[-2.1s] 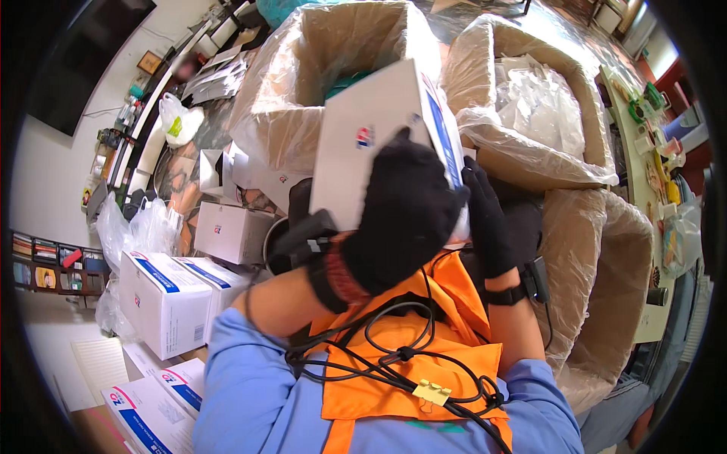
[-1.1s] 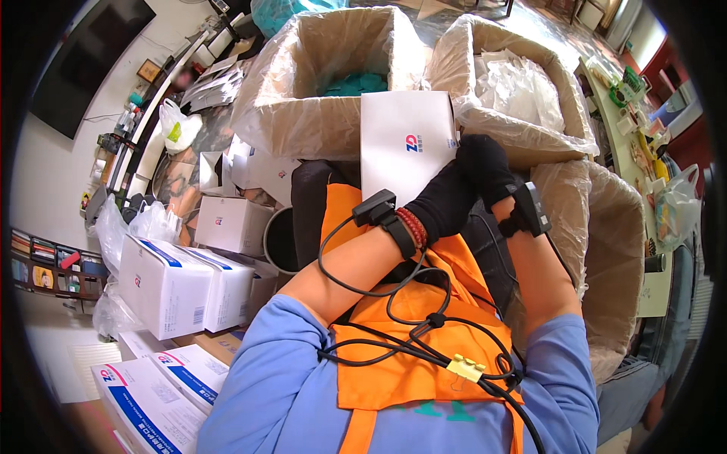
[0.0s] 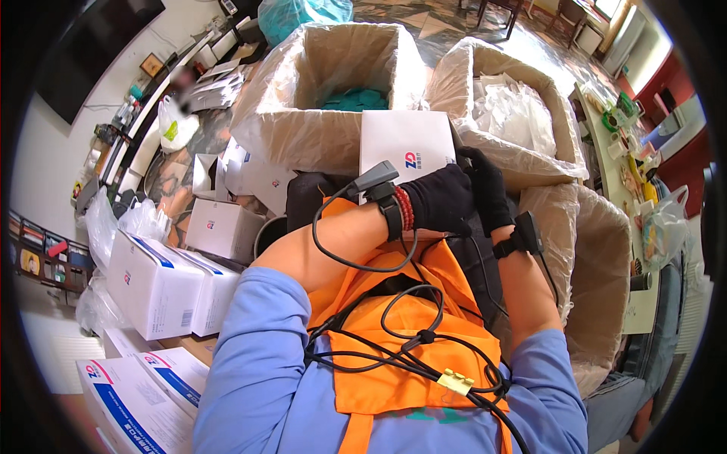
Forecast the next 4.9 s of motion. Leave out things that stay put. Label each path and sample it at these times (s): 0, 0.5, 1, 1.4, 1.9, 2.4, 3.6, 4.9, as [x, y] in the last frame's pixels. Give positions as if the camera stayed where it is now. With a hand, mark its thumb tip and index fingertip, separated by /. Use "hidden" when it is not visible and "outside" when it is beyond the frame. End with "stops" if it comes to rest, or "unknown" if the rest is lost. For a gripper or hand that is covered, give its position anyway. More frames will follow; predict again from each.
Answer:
white cardboard mask box: [407, 157] [415, 178] [417, 157] [425, 172] [399, 173] [414, 171] [419, 170] [423, 173]
left hand: [465, 227]/[463, 209] [442, 184]/[439, 149] [472, 201]/[487, 166] [364, 142]/[353, 126] [293, 172]/[293, 146] [348, 198]/[336, 166] [405, 146]/[394, 113] [431, 130]/[424, 118]
right hand: [462, 164]/[462, 153] [461, 175]/[462, 161] [463, 176]/[459, 163] [423, 228]/[425, 211] [381, 224]/[383, 193] [342, 225]/[332, 170] [433, 222]/[438, 195] [437, 287]/[428, 253]

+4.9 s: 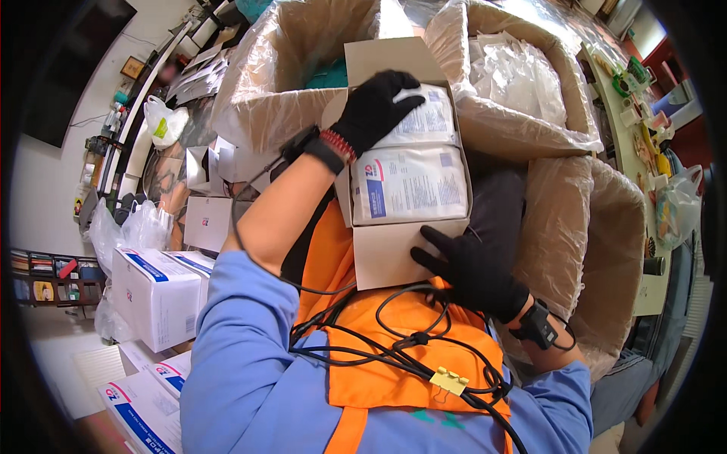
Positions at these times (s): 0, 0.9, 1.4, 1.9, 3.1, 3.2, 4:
white cardboard mask box: [407, 165] [394, 151] [403, 154] [385, 153] stops
white packet with teal mask: [409, 184] [409, 184] [404, 190] [388, 196] [402, 273] [402, 274] [374, 315]
left hand: [421, 104]/[412, 90] [383, 218]/[386, 206] [391, 218]/[386, 196] [385, 212]/[384, 171] [396, 203]/[397, 207] [397, 209]/[399, 211] [346, 186]/[343, 184]
right hand: [434, 284]/[421, 248] [422, 217]/[425, 212] [420, 225]/[420, 211] [407, 215]/[397, 175] [405, 221]/[400, 214] [404, 224]/[399, 216] [376, 341]/[382, 332]

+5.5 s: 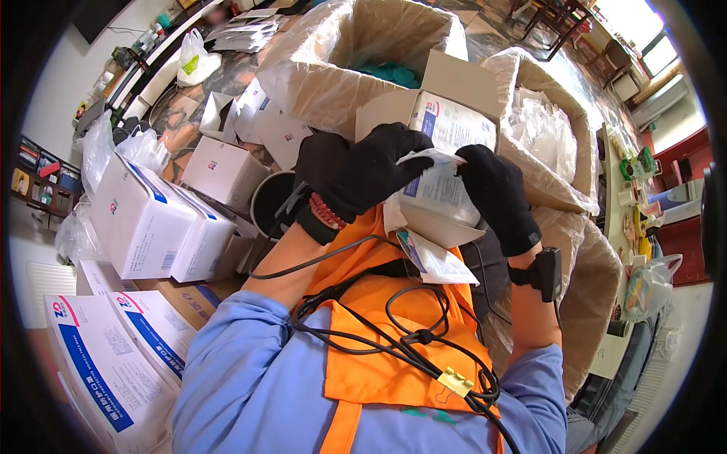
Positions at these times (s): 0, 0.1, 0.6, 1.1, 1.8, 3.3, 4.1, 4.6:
white packet with teal mask: [434, 159] [444, 163] [435, 216] [418, 249] [435, 246] hidden hidden hidden
white packet with teal mask: hidden hidden hidden [444, 189] [437, 185] [437, 247] [456, 260] [449, 254]
white packet with teal mask: hidden hidden hidden hidden hidden [449, 185] [446, 184] [455, 169]
left hand: [433, 165]/[433, 142] [434, 156]/[432, 139] [449, 170]/[444, 172] [405, 162]/[395, 153] [413, 180]/[420, 162] [415, 159]/[408, 157] [408, 186]/[426, 157] [432, 161]/[433, 151]
right hand: [465, 172]/[462, 153] [468, 168]/[465, 153] [452, 189]/[450, 187] [425, 285]/[430, 276] [452, 204]/[457, 172] [457, 283]/[461, 270] [436, 256]/[440, 221] [481, 179]/[480, 168]

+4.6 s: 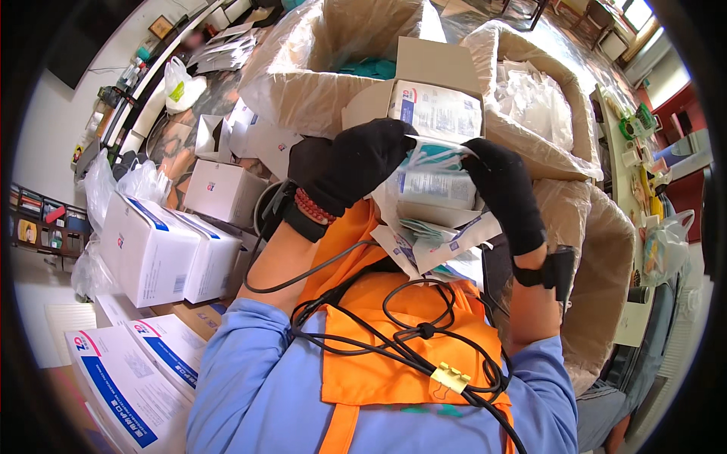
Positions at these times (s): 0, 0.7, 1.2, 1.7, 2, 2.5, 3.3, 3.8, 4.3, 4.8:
white packet with teal mask: [437, 155] [420, 222] [419, 239] [439, 230] [439, 230] hidden hidden hidden hidden hidden
white packet with teal mask: hidden [444, 177] [444, 177] [437, 175] [424, 159] [417, 197] [437, 198] [438, 215] [439, 213] [441, 239]
left hand: [412, 151]/[411, 141] [426, 155]/[414, 157] [406, 182]/[410, 155] [395, 190]/[409, 161] [404, 165]/[406, 152] [418, 156]/[418, 157] [415, 136]/[416, 127] [438, 180]/[435, 178] [442, 178]/[440, 185] [413, 162]/[403, 167]
right hand: [468, 161]/[465, 151] [435, 244]/[435, 236] [443, 248]/[433, 229] [447, 196]/[457, 175] [446, 166]/[446, 160] [431, 188]/[428, 184] [465, 172]/[472, 171] [446, 196]/[457, 183] [439, 215]/[444, 215] [440, 277]/[445, 263]

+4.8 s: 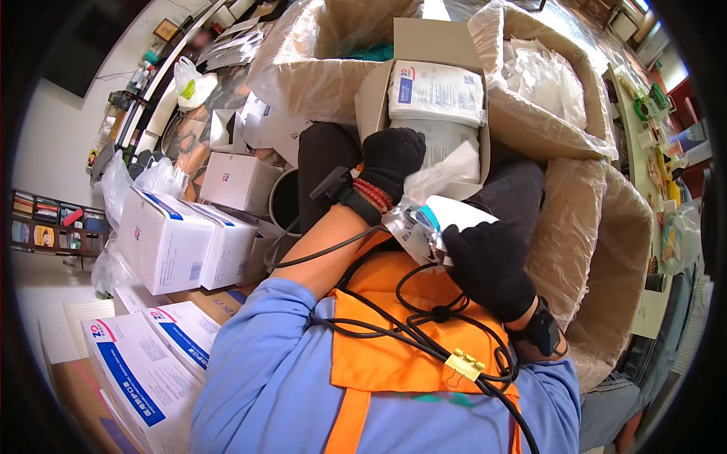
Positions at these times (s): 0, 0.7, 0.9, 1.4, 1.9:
white packet with teal mask: [449, 218] [409, 194] [429, 194] [429, 194] hidden
white packet with teal mask: [437, 93] [441, 88] [442, 85] [455, 80] [454, 174]
left hand: [420, 142]/[411, 148] [409, 108]/[411, 79] [411, 99]/[409, 75] [418, 68]/[415, 61] [417, 117]/[430, 117]
right hand: [448, 256]/[452, 242] [414, 219]/[421, 195] [456, 178]/[467, 151] [487, 112]/[497, 87] [460, 143]/[462, 130]

